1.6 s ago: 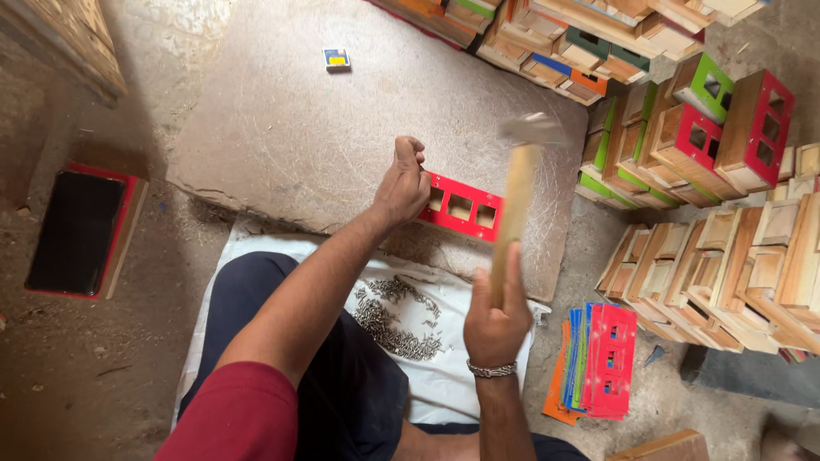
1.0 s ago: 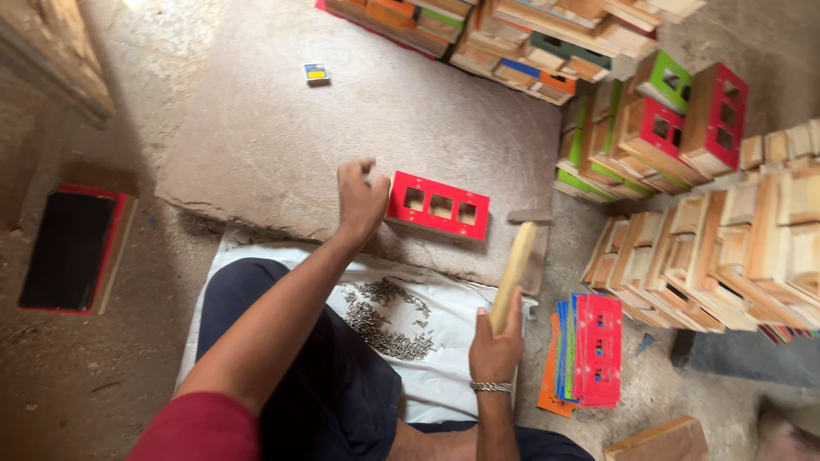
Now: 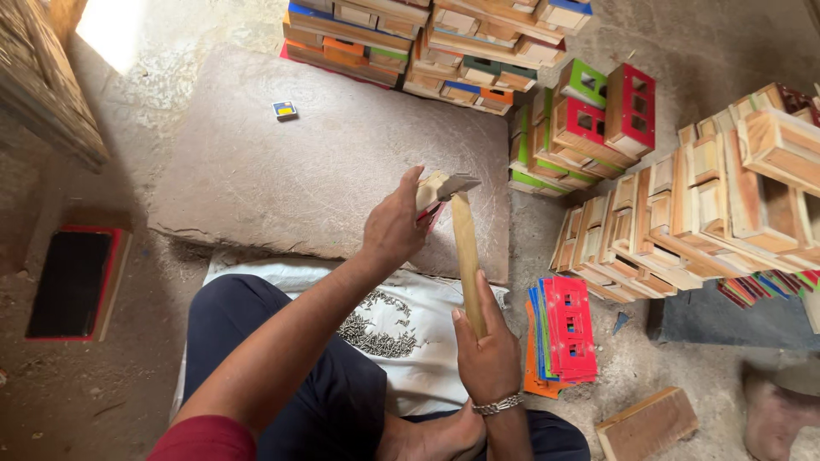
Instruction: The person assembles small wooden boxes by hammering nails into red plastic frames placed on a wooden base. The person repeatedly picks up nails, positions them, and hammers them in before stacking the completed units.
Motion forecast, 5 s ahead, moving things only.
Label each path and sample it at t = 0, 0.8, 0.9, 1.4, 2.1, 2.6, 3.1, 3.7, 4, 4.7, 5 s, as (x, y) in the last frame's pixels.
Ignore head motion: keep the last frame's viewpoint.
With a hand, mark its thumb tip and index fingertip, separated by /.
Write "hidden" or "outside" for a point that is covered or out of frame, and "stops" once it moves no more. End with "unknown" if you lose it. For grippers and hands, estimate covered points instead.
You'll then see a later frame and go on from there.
wooden-handled hammer: (466, 250) (474, 315) (474, 315) (474, 312) (477, 287) (451, 305) (449, 304) (451, 301) (452, 299) (455, 285) (446, 264)
wooden box with red three-hole cover: (432, 199) (389, 211) (388, 210) (402, 229) (384, 223) stops
left hand: (429, 218)/(416, 170) (360, 229)/(399, 215) (368, 223)/(405, 226) (407, 262)/(412, 211) (372, 359)/(382, 342) (374, 344)/(372, 344) (387, 310)/(388, 308) (403, 200)/(409, 198) (407, 206)/(411, 204) (412, 208)/(412, 205) (410, 205)/(413, 195)
right hand: (458, 313)/(484, 272) (460, 338)/(480, 316) (460, 336)/(479, 313) (459, 338)/(477, 315) (456, 315)/(498, 295) (432, 334)/(456, 312) (432, 331)/(453, 308) (434, 329)/(453, 307) (434, 328)/(453, 307) (432, 332)/(462, 308) (433, 315)/(461, 284)

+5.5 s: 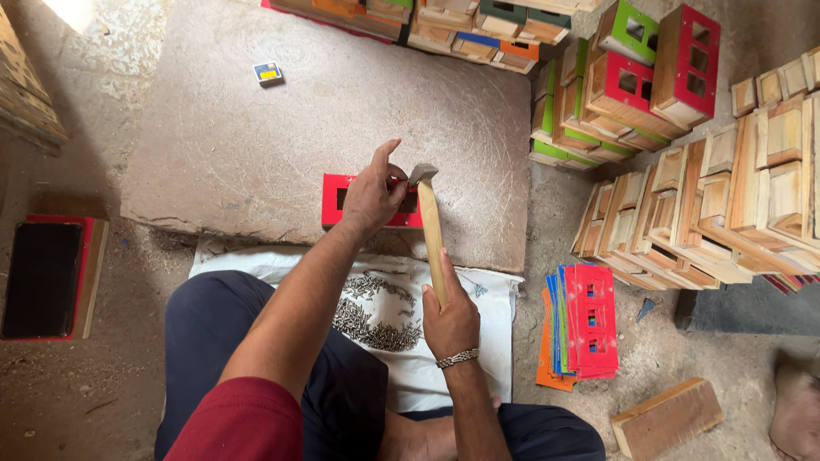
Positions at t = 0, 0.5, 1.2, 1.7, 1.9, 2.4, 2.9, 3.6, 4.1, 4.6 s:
wooden-handled hammer: (432, 233) (439, 225) (439, 225) (502, 188) (678, 332) (433, 221) (460, 291) (428, 234) (470, 305) (479, 316)
wooden box with red three-hole cover: (375, 202) (375, 202) (375, 202) (375, 202) (375, 202) (375, 202) (375, 202) (380, 204) (380, 203) (432, 215)
left hand: (405, 186)/(396, 140) (404, 185)/(388, 139) (401, 183)/(384, 137) (390, 176)/(382, 135) (384, 172)/(377, 138) (386, 170)/(381, 146) (398, 175)/(390, 144) (395, 236)/(377, 185) (359, 236)/(365, 173) (408, 241)/(425, 191)
right hand: (428, 287)/(449, 249) (430, 283)/(454, 247) (426, 282)/(450, 247) (481, 270)/(514, 232) (539, 302)/(645, 312) (418, 268)/(442, 234) (437, 338)/(469, 307) (428, 279)/(448, 250) (445, 334)/(474, 311) (457, 335)/(480, 314)

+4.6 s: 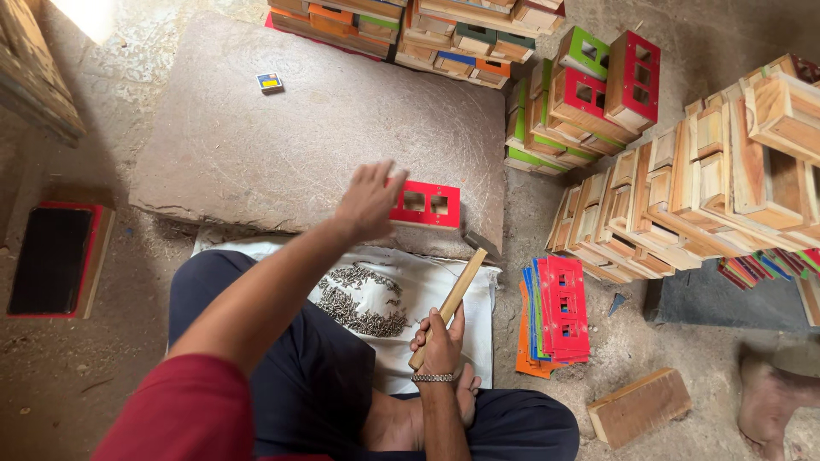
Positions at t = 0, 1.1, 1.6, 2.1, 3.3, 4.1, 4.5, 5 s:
wooden-handled hammer: (456, 295) (451, 291) (451, 286) (470, 268) (403, 205) (409, 199) (409, 198) (386, 199)
left hand: (390, 225)/(404, 178) (373, 253)/(374, 252) (376, 167)/(382, 166) (381, 169)/(386, 171) (377, 171)/(367, 142) (375, 169)/(364, 139) (371, 167)/(357, 129) (365, 162)/(356, 140)
right hand: (435, 311)/(457, 295) (427, 308)/(457, 292) (427, 307)/(456, 290) (430, 309)/(466, 294) (402, 257)/(418, 220) (401, 254)/(418, 219) (404, 246)/(424, 209) (391, 238)/(403, 204)

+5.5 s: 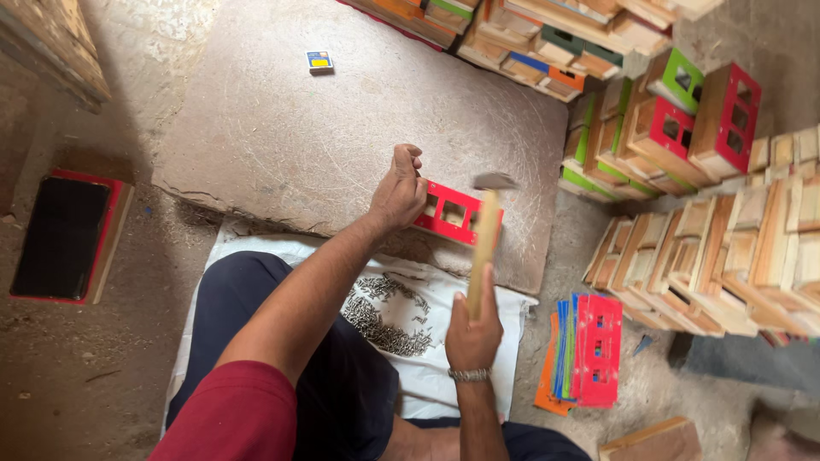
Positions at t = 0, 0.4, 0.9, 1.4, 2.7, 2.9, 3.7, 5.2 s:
wooden-handled hammer: (484, 246) (501, 322) (506, 314) (513, 322) (535, 313) (533, 316) (510, 311) (497, 232)
wooden box with red three-hole cover: (452, 213) (433, 210) (455, 224) (459, 222) (697, 96) (689, 89) stops
open wooden box: hidden outside outside outside outside outside (416, 212) (411, 173)
left hand: (417, 178)/(412, 154) (425, 234)/(435, 206) (468, 263)/(456, 250) (462, 284)/(476, 259) outside outside (418, 244)/(417, 229) (406, 186)/(412, 171)
right hand: (454, 296)/(486, 268) (472, 343)/(503, 318) (475, 331)/(501, 308) (482, 332)/(504, 310) (489, 336)/(505, 314) (490, 335)/(507, 312) (480, 327)/(500, 302) (475, 274)/(488, 265)

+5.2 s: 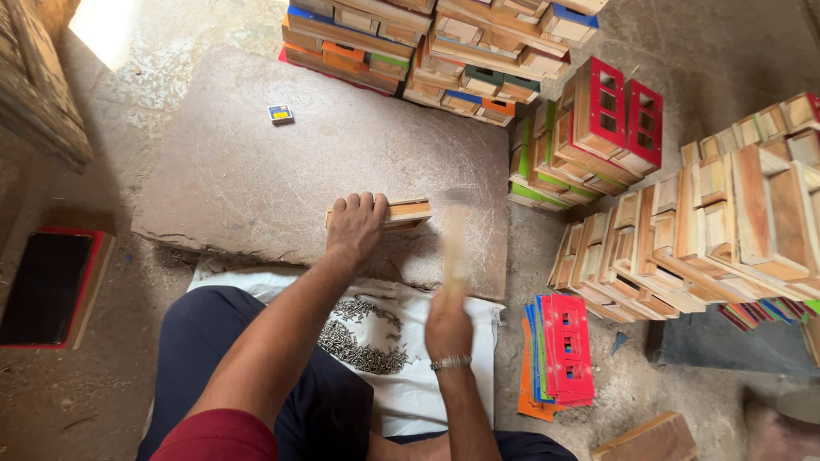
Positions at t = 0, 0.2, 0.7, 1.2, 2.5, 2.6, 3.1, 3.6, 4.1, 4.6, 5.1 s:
wooden-handled hammer: (454, 250) (488, 279) (417, 331) (368, 260) (468, 298) stops
open wooden box: (381, 214) (387, 217) (396, 220) (405, 222) (390, 247) (395, 247) (401, 253) (390, 256) (390, 253) (392, 238) (394, 240)
red three-hole plastic plate: (568, 346) (568, 346) (568, 346) (568, 346) (583, 333) (586, 330) (526, 305) (395, 251) (390, 246) (392, 233) (395, 232)
left hand: (371, 221)/(375, 208) (377, 224)/(378, 201) (354, 234)/(347, 212) (355, 239)/(353, 225) (368, 269)/(372, 263) (370, 269)/(374, 262) (378, 258)/(370, 234) (344, 243)/(341, 237) (363, 261)/(341, 225) (355, 254)/(358, 213) (365, 253)/(352, 240)
right hand: (440, 291)/(453, 283) (452, 320)/(470, 318) (409, 372)/(416, 353) (380, 300)/(397, 283) (566, 363)/(585, 361) (567, 362)/(585, 366) (516, 344)/(528, 339) (417, 266)/(439, 239) (407, 283)/(440, 231) (425, 260)/(424, 207) (408, 268)/(456, 223)

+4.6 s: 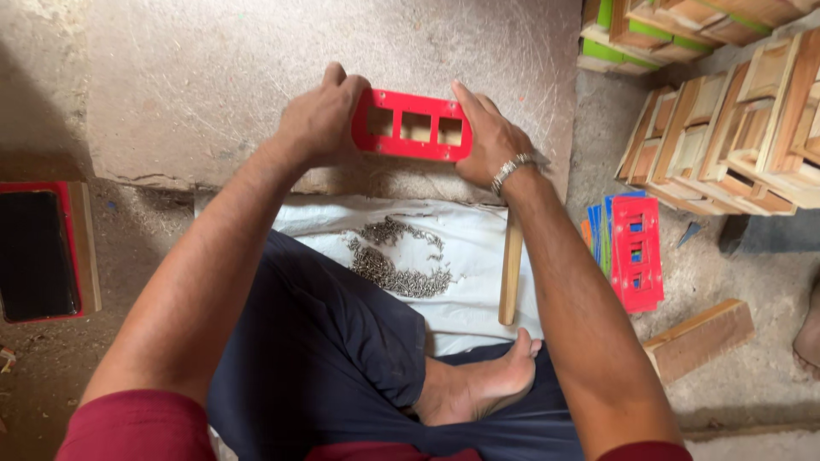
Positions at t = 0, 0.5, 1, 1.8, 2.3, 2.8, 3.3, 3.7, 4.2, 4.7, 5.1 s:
wooden-handled hammer: (512, 250) (512, 250) (512, 250) (510, 238) (505, 238) (507, 226) (512, 236) (508, 205) (497, 166) (484, 167) (700, 88)
left hand: (364, 161)/(361, 98) (378, 161)/(357, 141) (377, 163)/(353, 131) (383, 285)/(385, 281) (415, 209)/(417, 205) (449, 101)/(451, 95) (451, 107)/(452, 104) (447, 108)/(450, 106) (445, 108)/(439, 62) (442, 108)/(429, 55) (427, 106)/(422, 51)
right hand: (460, 163)/(457, 82) (440, 180)/(506, 105) (439, 187)/(504, 123) (471, 282)/(500, 260) (466, 279)/(486, 258) (466, 276)/(484, 255) (500, 261)/(490, 245) (481, 247)/(513, 213) (474, 224)/(504, 181) (468, 228)/(495, 187) (583, 220)/(650, 172)

